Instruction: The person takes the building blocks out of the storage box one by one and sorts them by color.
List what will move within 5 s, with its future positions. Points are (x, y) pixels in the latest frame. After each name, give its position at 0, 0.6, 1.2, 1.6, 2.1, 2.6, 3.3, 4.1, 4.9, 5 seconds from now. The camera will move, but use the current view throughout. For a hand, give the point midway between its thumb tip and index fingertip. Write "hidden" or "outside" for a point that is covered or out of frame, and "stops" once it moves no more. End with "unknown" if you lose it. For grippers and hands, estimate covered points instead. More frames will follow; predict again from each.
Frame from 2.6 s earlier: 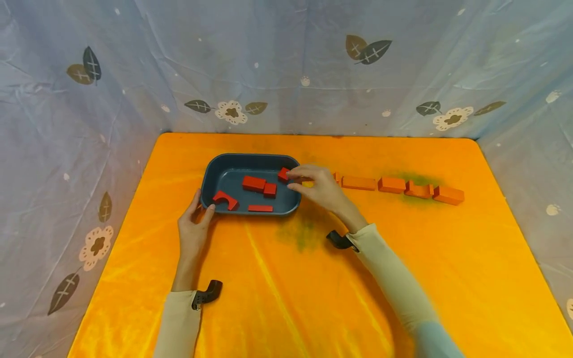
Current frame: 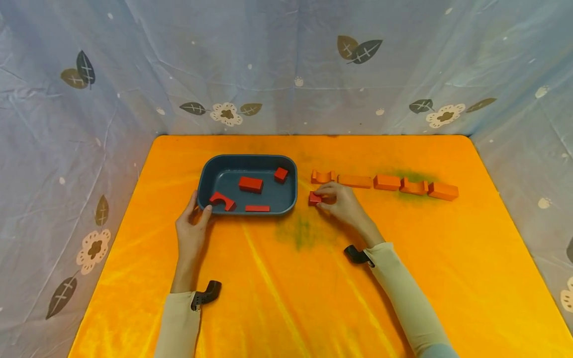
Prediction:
thick red rectangular block: (251, 184) (251, 184) (251, 184) (249, 185) (250, 185) (255, 182) (315, 183) (337, 199) stops
right hand: (316, 200) (314, 189) (271, 182) (253, 189) (254, 187) (262, 183) (325, 185) (346, 201) (345, 196) (344, 193)

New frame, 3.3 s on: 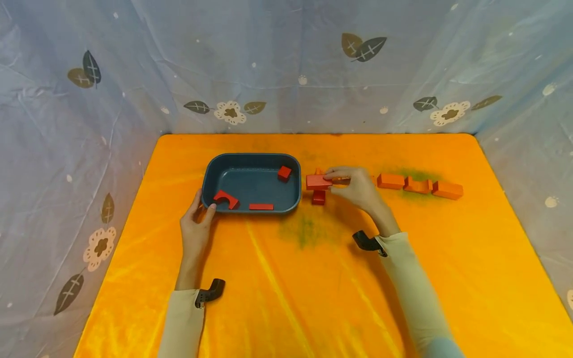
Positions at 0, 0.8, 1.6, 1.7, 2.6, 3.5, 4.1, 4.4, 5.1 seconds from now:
thick red rectangular block: (319, 182) (340, 198) stops
thin red flat block: (261, 207) (261, 207) (261, 207) (261, 207) (261, 207) (261, 200) (296, 182) (334, 180) (368, 196)
right hand: (328, 184) (350, 199) (348, 195) (348, 192) (269, 200) (266, 200) (304, 183) (344, 181) (378, 197)

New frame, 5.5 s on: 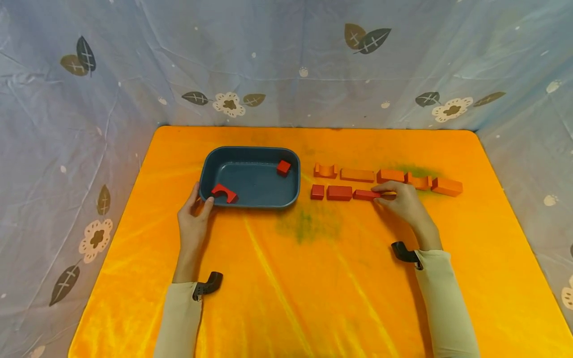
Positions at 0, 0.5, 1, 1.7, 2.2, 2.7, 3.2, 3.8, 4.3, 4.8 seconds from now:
small red cube block: (284, 167) (284, 167) (284, 167) (281, 168) (276, 172) (273, 170) (309, 171) (385, 181) (389, 198) (388, 198)
right hand: (376, 196) (376, 183) (313, 173) (285, 173) (279, 172) (273, 173) (310, 175) (388, 186) (393, 198) (393, 195)

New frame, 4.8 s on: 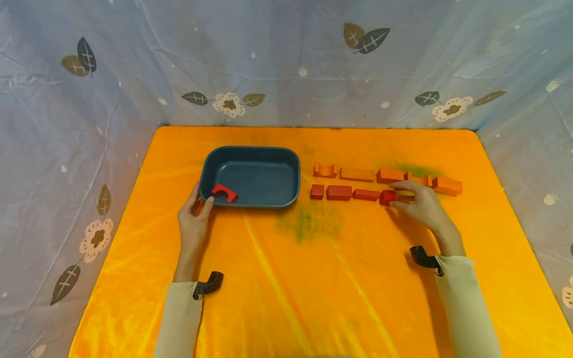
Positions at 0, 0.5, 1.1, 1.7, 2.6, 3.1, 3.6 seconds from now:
red arch block: (225, 192) (225, 192) (225, 192) (223, 187) (228, 190) (245, 182) (303, 172)
right hand: (392, 195) (337, 181) (234, 192) (224, 196) (230, 190) (249, 184) (310, 175)

